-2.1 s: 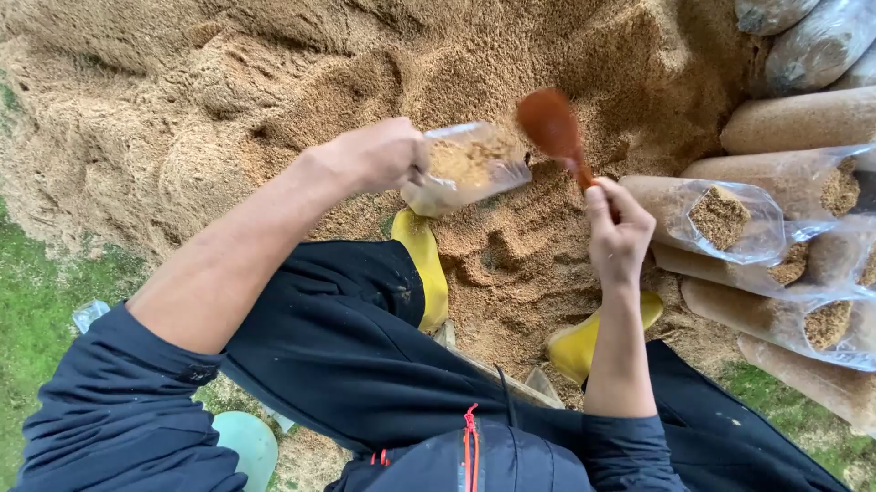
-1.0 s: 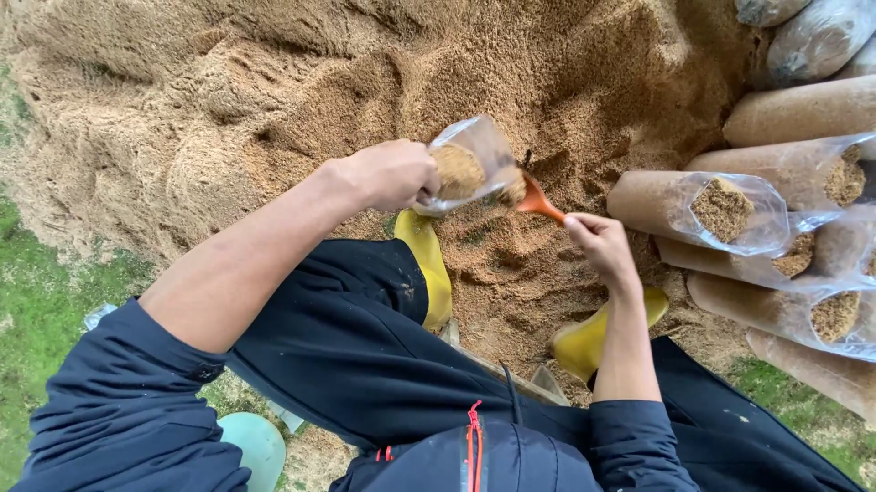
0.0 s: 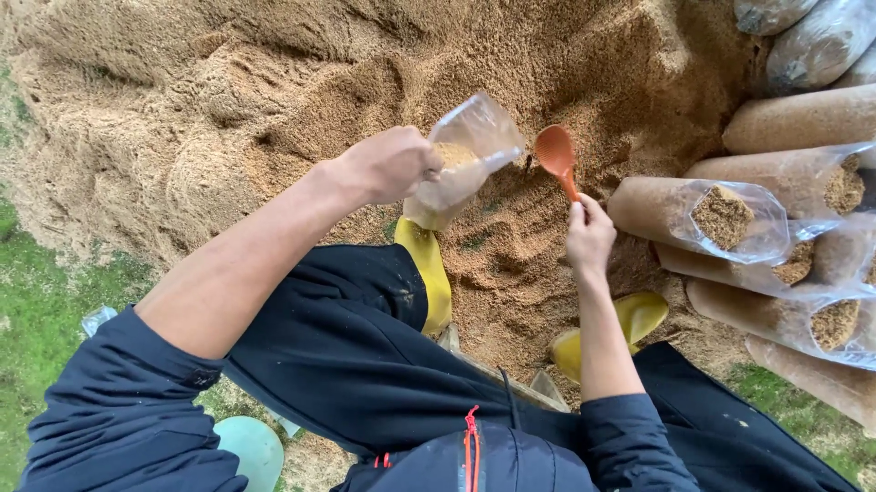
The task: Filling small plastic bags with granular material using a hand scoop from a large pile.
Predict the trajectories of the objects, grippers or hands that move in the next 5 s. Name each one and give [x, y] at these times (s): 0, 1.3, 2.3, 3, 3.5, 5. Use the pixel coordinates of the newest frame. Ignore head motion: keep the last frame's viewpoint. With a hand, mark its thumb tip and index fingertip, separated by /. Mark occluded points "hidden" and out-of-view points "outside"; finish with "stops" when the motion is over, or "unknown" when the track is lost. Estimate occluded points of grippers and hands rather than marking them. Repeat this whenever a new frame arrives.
orange plastic scoop: [560, 161] [528, 172] [498, 233] [526, 188] [540, 96] [524, 185]
clear plastic bag of granules: [461, 159] [441, 156] stops
left hand: [427, 173]/[427, 183] [430, 194]/[440, 192] [411, 182]/[404, 165] [389, 141]/[401, 141] [388, 154]/[397, 156] [419, 204]/[444, 188]
right hand: [571, 205]/[568, 194] [546, 210]/[539, 198] [509, 257]/[510, 251] [556, 205]/[553, 207] [567, 150]/[559, 134] [548, 218]/[541, 207]

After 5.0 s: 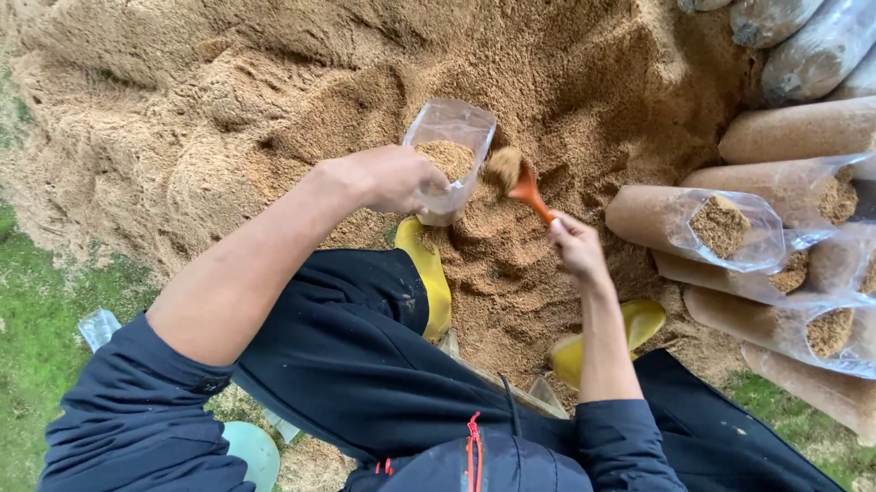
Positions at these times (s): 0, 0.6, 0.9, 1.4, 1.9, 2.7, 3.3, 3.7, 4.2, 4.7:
orange plastic scoop: [527, 189] [556, 135] [502, 228] [505, 230] [506, 146] [525, 236] [477, 250] [506, 219] [505, 114] [508, 182]
left hand: [424, 209]/[448, 191] [429, 212]/[453, 191] [429, 208]/[453, 186] [411, 197]/[433, 176] [419, 204]/[433, 188] [423, 201]/[438, 182] [416, 201]/[430, 179] [409, 185]/[427, 169] [408, 188]/[420, 174] [408, 184]/[420, 171]
right hand: [550, 221]/[543, 210] [573, 189]/[563, 173] [520, 254]/[515, 245] [540, 249]/[530, 239] [551, 186]/[539, 169] [538, 271]/[535, 262] [500, 271]/[491, 263] [552, 239]/[533, 231] [555, 159]/[542, 148] [539, 221]/[527, 208]

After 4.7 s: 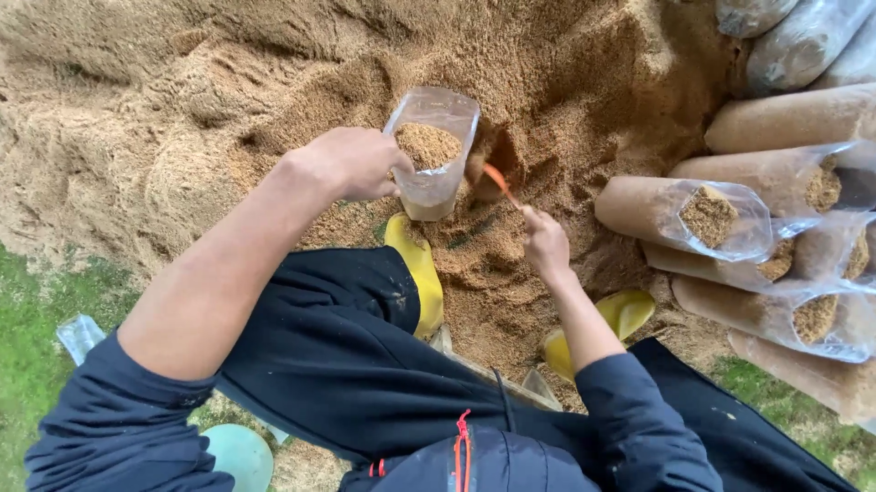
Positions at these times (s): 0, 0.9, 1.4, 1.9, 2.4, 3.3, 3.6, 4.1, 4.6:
orange plastic scoop: [498, 180] [509, 179] [488, 133] [492, 204] [487, 217] [527, 148] [482, 238] [497, 227] [482, 135]
left hand: [395, 187]/[407, 173] [406, 195]/[421, 183] [411, 208]/[429, 187] [410, 205]/[432, 187] [410, 204]/[431, 185] [413, 208]/[430, 188] [414, 203]/[432, 185] [414, 204]/[433, 182] [414, 204]/[453, 172]
right hand: [531, 219]/[519, 206] [530, 209]/[526, 201] [532, 183]/[521, 168] [515, 238]/[508, 229] [510, 244]/[503, 237] [551, 194]/[539, 180] [509, 265]/[501, 256] [535, 250]/[526, 241] [544, 171]/[532, 155]

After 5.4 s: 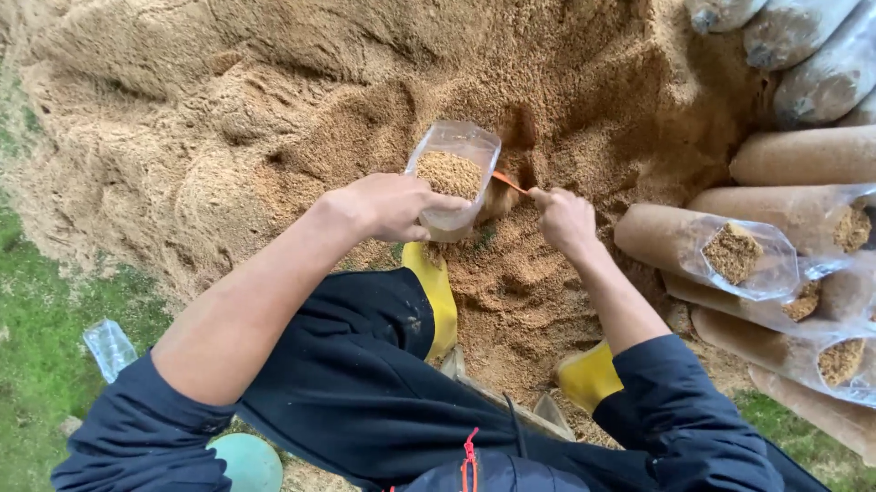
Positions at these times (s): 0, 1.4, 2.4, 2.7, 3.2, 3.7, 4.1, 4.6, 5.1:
orange plastic scoop: [504, 179] [538, 212] [530, 245] [504, 249] [542, 175] [539, 186] [483, 265] [526, 224] [539, 127]
left hand: [428, 235]/[466, 204] [418, 229]/[440, 211] [435, 238]/[466, 209] [432, 237]/[462, 210] [431, 235]/[453, 207] stops
right hand: [547, 198]/[531, 199] [557, 242]/[550, 231] [545, 280]/[541, 269] [524, 275]/[518, 266] [577, 222]/[565, 204] [559, 229]/[551, 217] [508, 288]/[502, 280] [575, 249]/[564, 238] [572, 187]/[566, 171]

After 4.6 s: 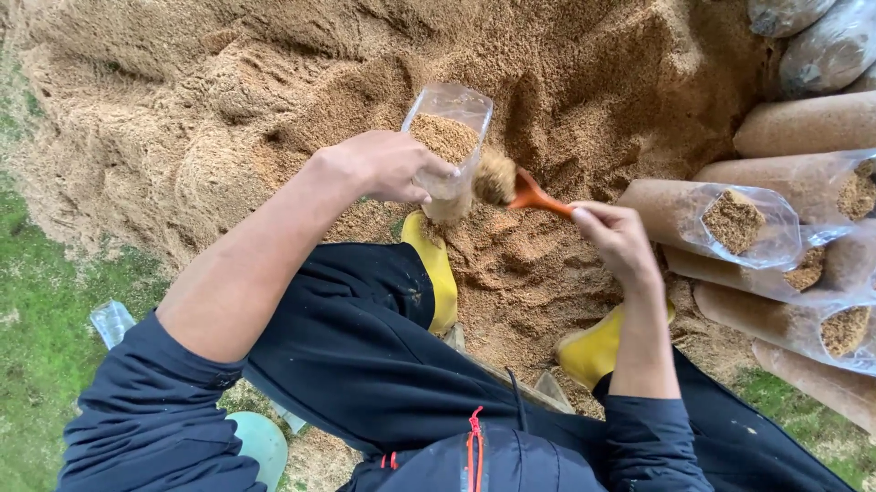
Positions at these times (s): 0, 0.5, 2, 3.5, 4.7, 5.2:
orange plastic scoop: [526, 193] [539, 87] [529, 112] [514, 111] [526, 155] [499, 118]
clear plastic bag of granules: [446, 148] [448, 142] [448, 147] [448, 141] [455, 151] [471, 169]
left hand: [428, 196]/[451, 173] [428, 194]/[453, 170] [432, 205]/[463, 174] [430, 175]/[422, 162] [448, 192]/[456, 189] [469, 193]/[450, 186]
right hand: [575, 216]/[564, 206] [572, 148]/[566, 133] [567, 170]/[554, 152] [552, 172]/[537, 155] [550, 208]/[541, 201] [486, 180]/[493, 188]

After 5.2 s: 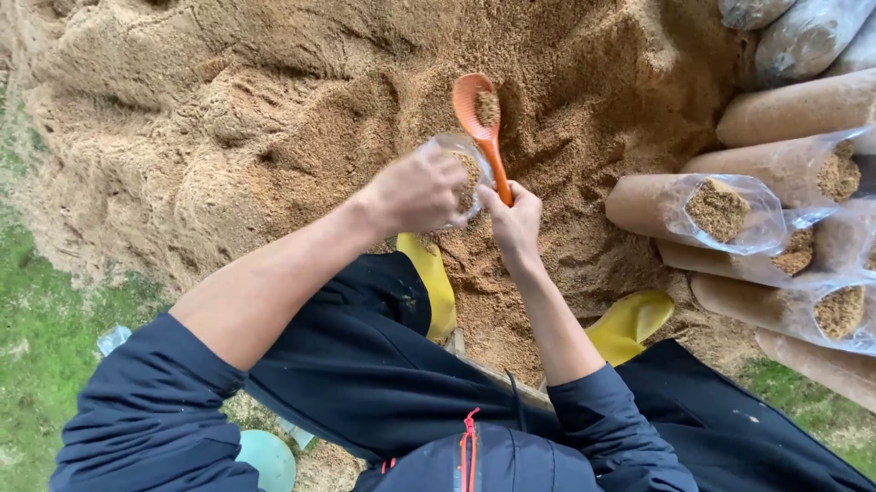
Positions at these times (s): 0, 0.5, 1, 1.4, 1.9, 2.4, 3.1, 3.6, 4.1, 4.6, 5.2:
orange plastic scoop: [483, 127] [490, 141] [532, 164] [508, 181] [573, 219] [562, 192] [553, 193] [556, 189] [560, 167] [549, 240] [552, 218]
clear plastic bag of granules: [458, 178] [457, 205] [500, 233] [497, 236] [467, 247] [491, 241] [495, 239] [493, 234] [496, 235] stops
left hand: [458, 201]/[439, 196] [409, 196]/[398, 187] [451, 232]/[436, 221] [454, 241]/[441, 247] [428, 258]/[416, 267] [458, 221]/[448, 225] [477, 207]/[454, 221] [475, 212]/[451, 225] [467, 207]/[484, 206] [463, 223]/[495, 197] [470, 218]/[493, 198]
right hand: [475, 188]/[483, 195] [504, 212]/[503, 219] [544, 226]/[552, 243] [536, 229]/[546, 239] [583, 252]/[571, 264] [575, 224]/[566, 231] [600, 219]/[598, 223] [568, 223]/[557, 230] [587, 207]/[569, 215] [599, 287]/[595, 282] [569, 255]/[562, 258]

